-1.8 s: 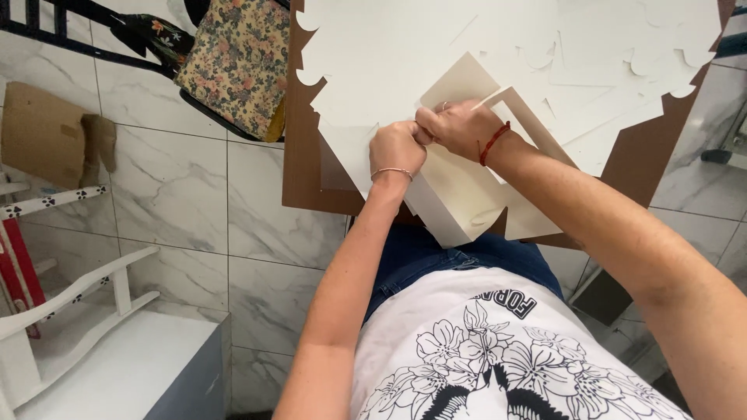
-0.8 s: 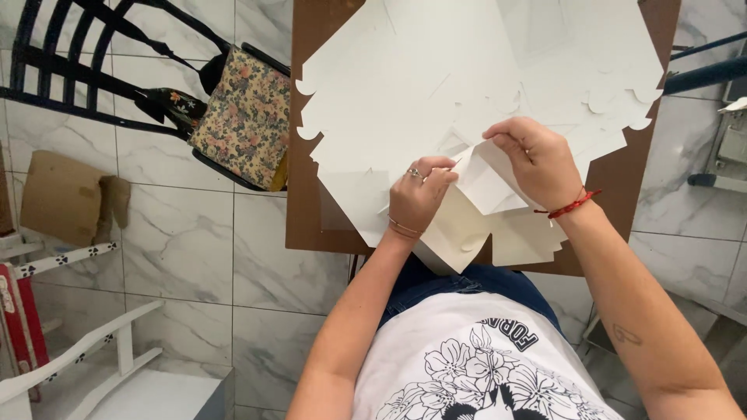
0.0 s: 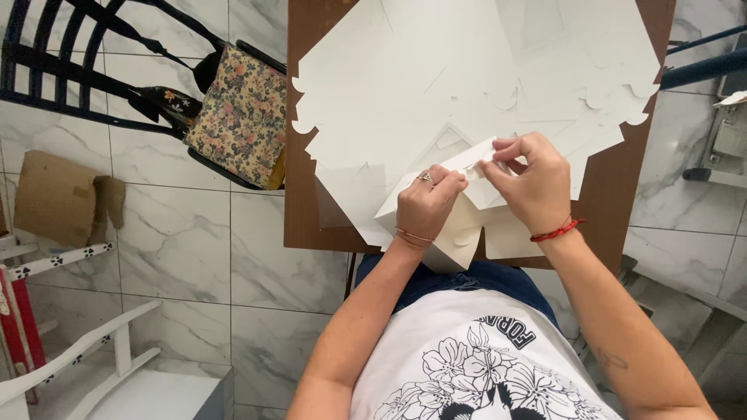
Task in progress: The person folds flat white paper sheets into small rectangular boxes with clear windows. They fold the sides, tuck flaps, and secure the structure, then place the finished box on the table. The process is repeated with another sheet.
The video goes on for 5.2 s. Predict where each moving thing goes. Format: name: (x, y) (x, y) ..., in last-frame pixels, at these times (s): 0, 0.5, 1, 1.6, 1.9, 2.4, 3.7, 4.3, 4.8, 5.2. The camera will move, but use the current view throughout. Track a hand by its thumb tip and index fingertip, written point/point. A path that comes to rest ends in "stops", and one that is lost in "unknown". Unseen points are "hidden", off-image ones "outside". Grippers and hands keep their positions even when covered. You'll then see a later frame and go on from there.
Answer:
white paper box with clear window: (465, 198) (478, 188) (477, 169) (462, 170) (463, 186) (463, 196) (460, 197) (461, 221) stops
left hand: (457, 175)/(457, 187) (450, 151)/(450, 158) (519, 221)/(519, 211) (510, 198)/(506, 198) (497, 171)/(505, 184) (505, 198)/(501, 203) (508, 215)/(498, 204) (395, 230)/(383, 214) (411, 213)/(402, 204) (420, 237)/(403, 224)
right hand: (483, 163)/(499, 164) (514, 217)/(530, 149) (551, 179)/(547, 170) (517, 192)/(530, 166) (510, 193)/(520, 170) (519, 194)/(527, 201) (525, 179)/(524, 179) (523, 231)/(508, 187) (524, 241)/(511, 224) (514, 254)/(504, 242)

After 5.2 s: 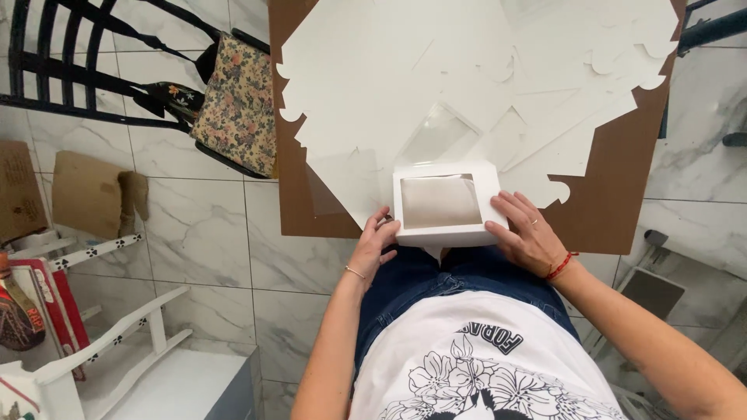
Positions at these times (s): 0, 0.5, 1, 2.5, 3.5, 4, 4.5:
white paper box with clear window: (446, 205) (446, 197) (442, 193) (436, 201) outside outside outside
left hand: (400, 222)/(388, 208) (389, 194)/(372, 173) (374, 204)/(390, 166) (432, 210)/(414, 169) outside outside (349, 137)/(342, 125)
right hand: (497, 236)/(483, 224) (501, 215)/(506, 155) (501, 214)/(485, 173) (457, 212)/(467, 175) outside outside (552, 108)/(548, 105)

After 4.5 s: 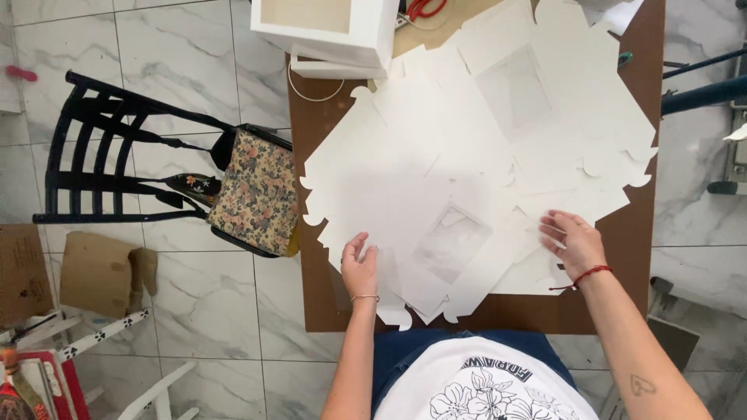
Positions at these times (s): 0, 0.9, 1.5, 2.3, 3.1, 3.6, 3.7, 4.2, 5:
white die-cut box sheet with clear window: (444, 187) (501, 198) (564, 276) (504, 194) (484, 191) (490, 180) (487, 184) (492, 184) (487, 179)
left hand: (373, 248)/(365, 236) (394, 293)/(336, 265) (467, 319)/(460, 271) (517, 143)/(527, 114) (472, 278)/(458, 247) (432, 278)/(410, 265) (435, 290)/(413, 268) (459, 302)/(458, 282) (448, 284)/(456, 275)
right hand: (556, 216)/(551, 210) (679, 300)/(662, 303) outside (579, 271)/(592, 259) (477, 279)/(504, 249) (551, 280)/(561, 274) (542, 291)/(553, 281) (515, 298)/(517, 285) (512, 296)/(509, 283)

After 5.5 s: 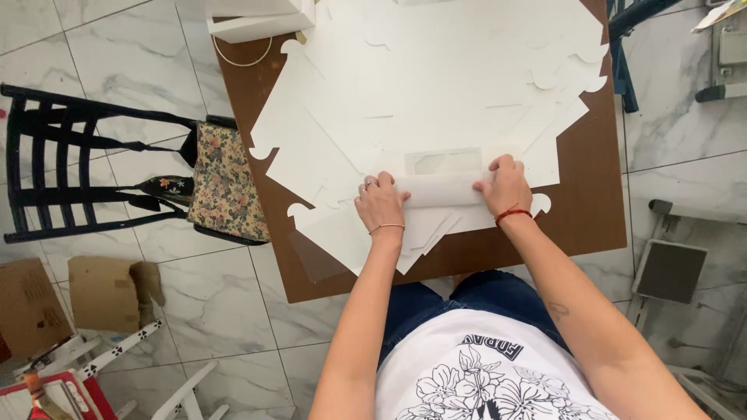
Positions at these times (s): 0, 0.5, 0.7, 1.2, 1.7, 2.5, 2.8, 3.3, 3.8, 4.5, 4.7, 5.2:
white die-cut box sheet with clear window: (441, 114) (443, 130) (468, 145) (446, 131) (432, 135) (435, 137) (432, 129) (431, 132) (429, 130) (429, 136) (425, 134) (430, 129)
left hand: (407, 195)/(389, 186) (400, 198)/(385, 186) (415, 207)/(369, 165) (382, 178)/(375, 182) (432, 213)/(396, 178) (397, 245)/(378, 233) (407, 240)/(391, 222) (416, 237)/(415, 220) (405, 221)/(418, 215) (396, 180)/(361, 159) (380, 161)/(355, 154) (377, 166)/(370, 137)
right hand: (475, 186)/(493, 172) (520, 173)/(529, 165) (587, 140)/(566, 134) (569, 101)/(610, 57) (464, 196)/(483, 160) (505, 232)/(516, 218) (495, 225)/(501, 215) (481, 238)/(464, 220) (481, 228)/(470, 216) (471, 168)/(497, 148) (490, 144)/(499, 136) (493, 142)/(499, 128)

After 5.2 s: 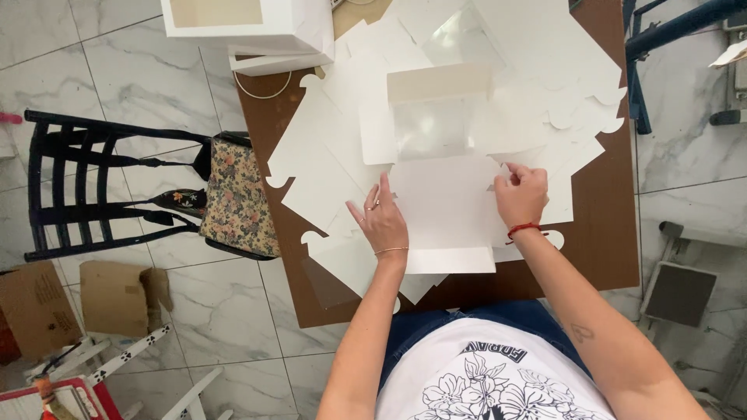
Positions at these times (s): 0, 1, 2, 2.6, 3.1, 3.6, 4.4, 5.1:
left hand: (388, 204)/(382, 178) (483, 227)/(493, 220) (487, 242)/(492, 227) (475, 219)/(487, 209) (505, 188)/(494, 178) (367, 250)/(368, 225) (446, 233)/(444, 223) (458, 244)/(456, 234)
right hand: (503, 182)/(509, 168) (489, 253)/(507, 268) (496, 248)/(494, 244) (503, 249)/(501, 250) (480, 244)/(494, 220) (407, 271)/(420, 263) (452, 271)/(453, 274) (464, 263)/(468, 254)

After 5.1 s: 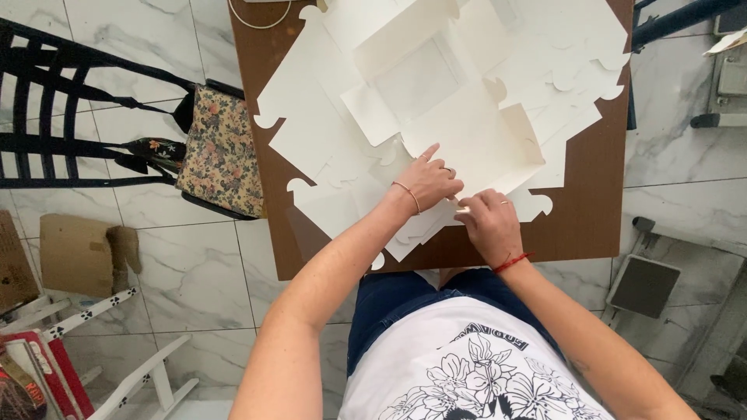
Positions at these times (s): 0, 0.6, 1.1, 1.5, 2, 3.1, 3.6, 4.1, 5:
white die-cut box sheet with clear window: (444, 114) (436, 150) (431, 155) (430, 175) (437, 202) (441, 218) (442, 215) (447, 212) (440, 218)
left hand: (451, 199)/(450, 188) (401, 225)/(406, 230) (497, 189)/(481, 179) (469, 222)/(476, 201) (478, 217)/(478, 216) (481, 232)/(466, 221) (477, 229)/(452, 219) (484, 224)/(476, 232) (476, 231)/(481, 236)
right hand: (457, 214)/(462, 203) (460, 219)/(461, 215) (482, 146)/(484, 152) (473, 185)/(486, 175) (478, 209)/(488, 198) (469, 236)/(486, 223) (487, 241)/(495, 230) (485, 236)/(492, 228) (478, 232)/(490, 228)

